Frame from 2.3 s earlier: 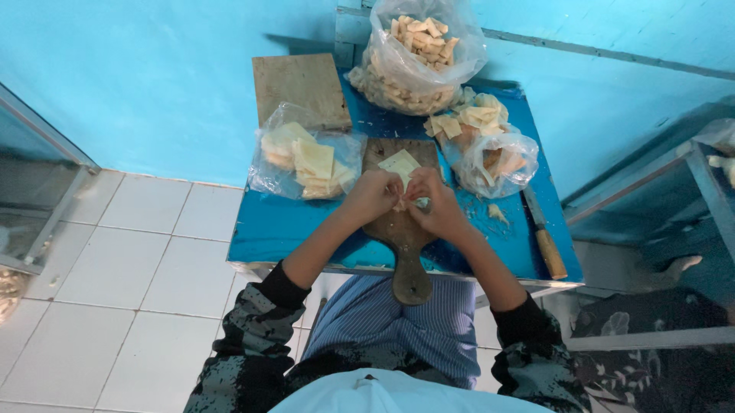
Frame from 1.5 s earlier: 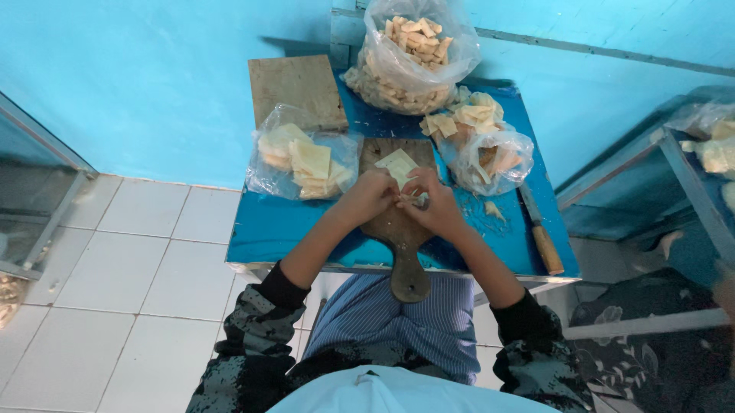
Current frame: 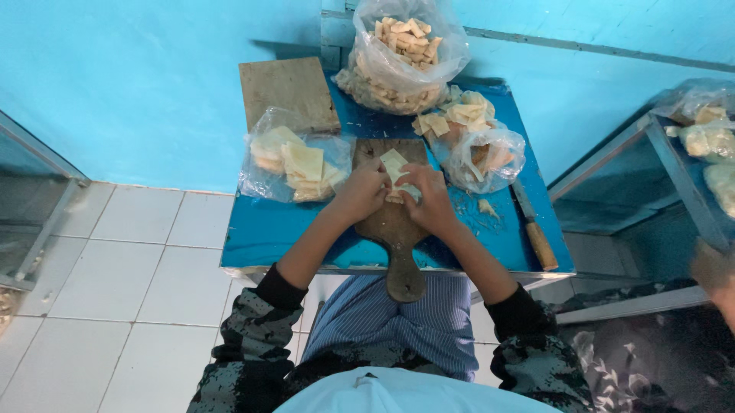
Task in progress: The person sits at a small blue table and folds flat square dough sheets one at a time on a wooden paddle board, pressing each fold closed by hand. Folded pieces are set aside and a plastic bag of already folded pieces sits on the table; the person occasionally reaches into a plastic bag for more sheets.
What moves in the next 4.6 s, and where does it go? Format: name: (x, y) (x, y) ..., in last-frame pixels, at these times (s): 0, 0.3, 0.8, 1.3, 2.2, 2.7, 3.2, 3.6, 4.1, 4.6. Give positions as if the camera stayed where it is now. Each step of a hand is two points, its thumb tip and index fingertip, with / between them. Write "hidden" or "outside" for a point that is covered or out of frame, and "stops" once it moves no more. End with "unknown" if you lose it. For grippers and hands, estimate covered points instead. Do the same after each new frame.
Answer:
square dough sheet: (396, 192) (395, 188) (394, 185) (391, 183) (399, 175) (471, 29) hidden hidden hidden hidden
small white plastic spoon: (475, 171) (475, 171) (475, 171) (475, 171) (475, 171) (480, 164) (483, 158) (491, 150) (480, 168) (491, 161)
left hand: (385, 192)/(385, 190) (388, 190)/(387, 186) (386, 187)/(386, 183) (386, 188)/(386, 180) (396, 175)/(389, 146) (396, 168)/(383, 142) (395, 174)/(385, 149) (397, 179)/(388, 153) stops
right hand: (401, 194)/(401, 182) (401, 195)/(398, 174) (397, 194)/(396, 182) (397, 190)/(395, 174) (405, 176)/(419, 145) (478, 71)/(518, 32) (477, 169)/(487, 153) (501, 145)/(508, 138) (496, 157)/(506, 143) (519, 148)/(539, 137)

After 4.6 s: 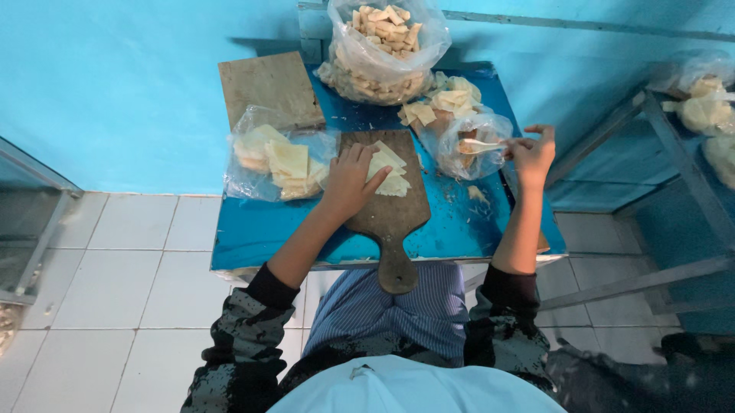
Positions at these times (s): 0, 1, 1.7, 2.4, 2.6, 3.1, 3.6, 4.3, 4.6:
small white plastic spoon: (481, 146) (407, 163) (396, 172) hidden hidden hidden hidden hidden hidden
left hand: (388, 170)/(377, 148) (366, 175)/(362, 163) (371, 166)/(364, 155) (377, 181)/(379, 178) stops
right hand: (509, 131)/(528, 118) (437, 154)/(447, 140) (422, 179)/(424, 176) (459, 155)/(473, 136) (412, 191)/(413, 159) (400, 176)/(401, 147) (389, 180)/(391, 153) (396, 178)/(396, 158) (391, 184)/(390, 161)

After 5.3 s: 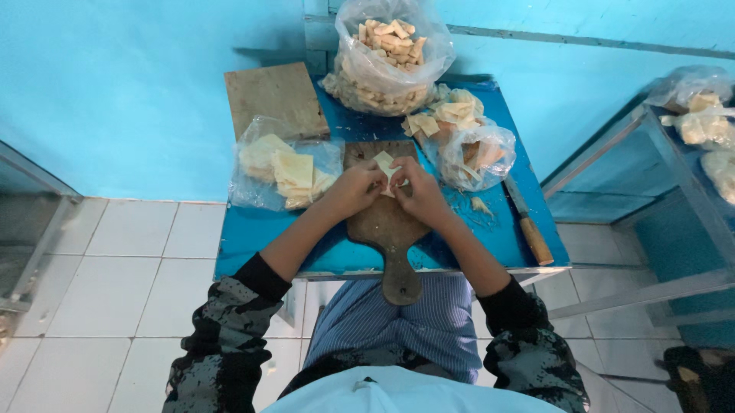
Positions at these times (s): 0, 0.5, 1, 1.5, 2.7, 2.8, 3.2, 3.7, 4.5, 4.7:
square dough sheet: (388, 184) (391, 182) (388, 179) (387, 180) (390, 177) (390, 177) (389, 174) stops
left hand: (380, 189)/(381, 185) (383, 185)/(379, 174) (387, 185)/(379, 174) (383, 191)/(380, 182) (378, 183)/(381, 182) (379, 183)/(381, 181) (378, 183)/(379, 178) (376, 176)/(378, 173) (389, 167)/(377, 138) (392, 173)/(381, 140)
right hand: (394, 189)/(395, 167) (392, 198)/(394, 176) (397, 198)/(392, 190) (394, 195)/(393, 182) (390, 187)/(393, 173) (391, 187)/(392, 169) (392, 185)/(391, 162) (392, 179)/(388, 163) (396, 167)/(404, 133) (397, 175)/(404, 138)

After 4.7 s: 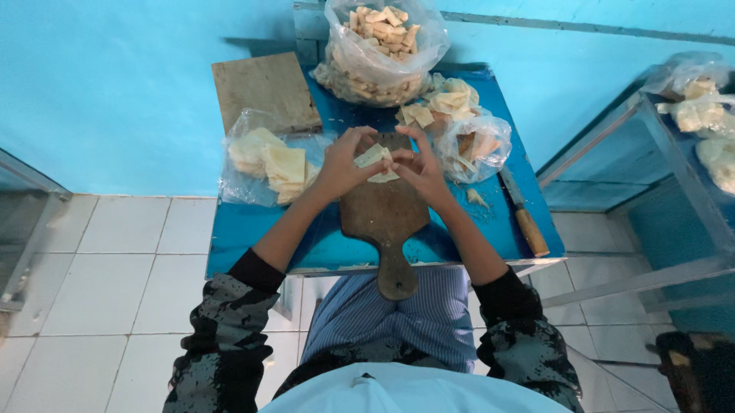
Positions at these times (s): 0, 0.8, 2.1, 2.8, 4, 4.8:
square dough sheet: (387, 163) (554, 147) hidden hidden hidden hidden
small white plastic spoon: hidden hidden (486, 133) (455, 142) (485, 146) (407, 158)
left hand: (387, 165)/(375, 131) (373, 150)/(364, 126) (380, 162)/(373, 140) (379, 166)/(371, 146) (367, 175)/(359, 158) (363, 180)/(355, 167)
right hand: (391, 167)/(398, 129) (535, 157)/(579, 169) (474, 131)/(492, 121) (475, 128)/(503, 117) (521, 131)/(544, 123) (440, 159)/(454, 143)

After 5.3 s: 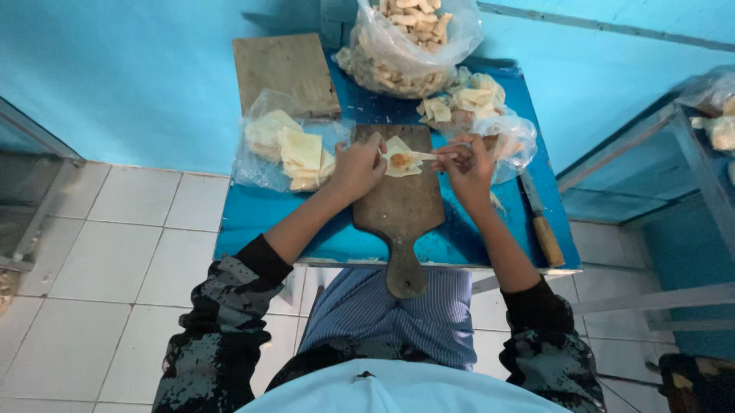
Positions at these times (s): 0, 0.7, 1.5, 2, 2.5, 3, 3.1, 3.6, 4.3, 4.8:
small white plastic spoon: (416, 156) (411, 157) (413, 167) (415, 164) (462, 139) (497, 146) (504, 147) stops
left hand: (383, 163)/(382, 152) (386, 158)/(383, 149) (386, 160)/(384, 150) (388, 164)/(388, 152) (388, 164)/(391, 152) (392, 163)/(395, 154) (394, 163)/(395, 157) (397, 166)/(397, 163) (392, 167)/(393, 163) (390, 169)/(392, 164)
right hand: (442, 156)/(454, 141) (442, 159)/(447, 152) (434, 178)/(427, 172) (434, 168)/(434, 164) (492, 148)/(502, 141) (468, 147)/(473, 132) (428, 164)/(433, 153) (417, 159)/(422, 138) (404, 176)/(407, 145) (402, 164)/(408, 140)

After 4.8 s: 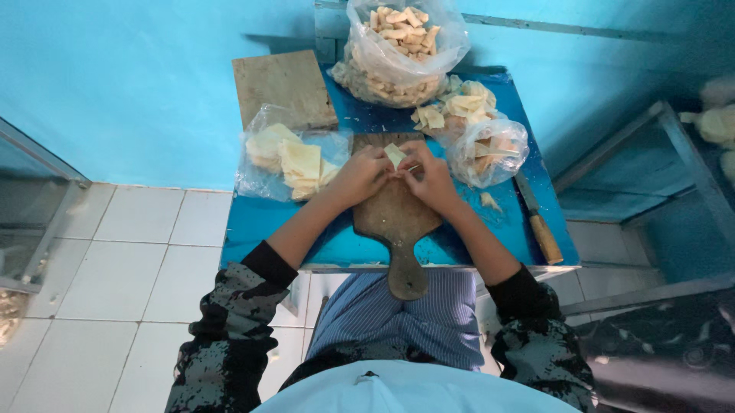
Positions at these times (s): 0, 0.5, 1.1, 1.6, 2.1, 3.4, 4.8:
left hand: (389, 178)/(390, 173) (388, 167)/(391, 166) (388, 165)/(389, 161) (385, 179)/(384, 170) (378, 178)/(378, 171) (386, 165)/(389, 161) (377, 167)/(377, 167)
right hand: (400, 172)/(404, 148) (401, 168)/(400, 140) (399, 178)/(393, 151) (398, 172)/(400, 142) (400, 168)/(402, 137) (400, 168)/(397, 140) (398, 165)/(395, 135)

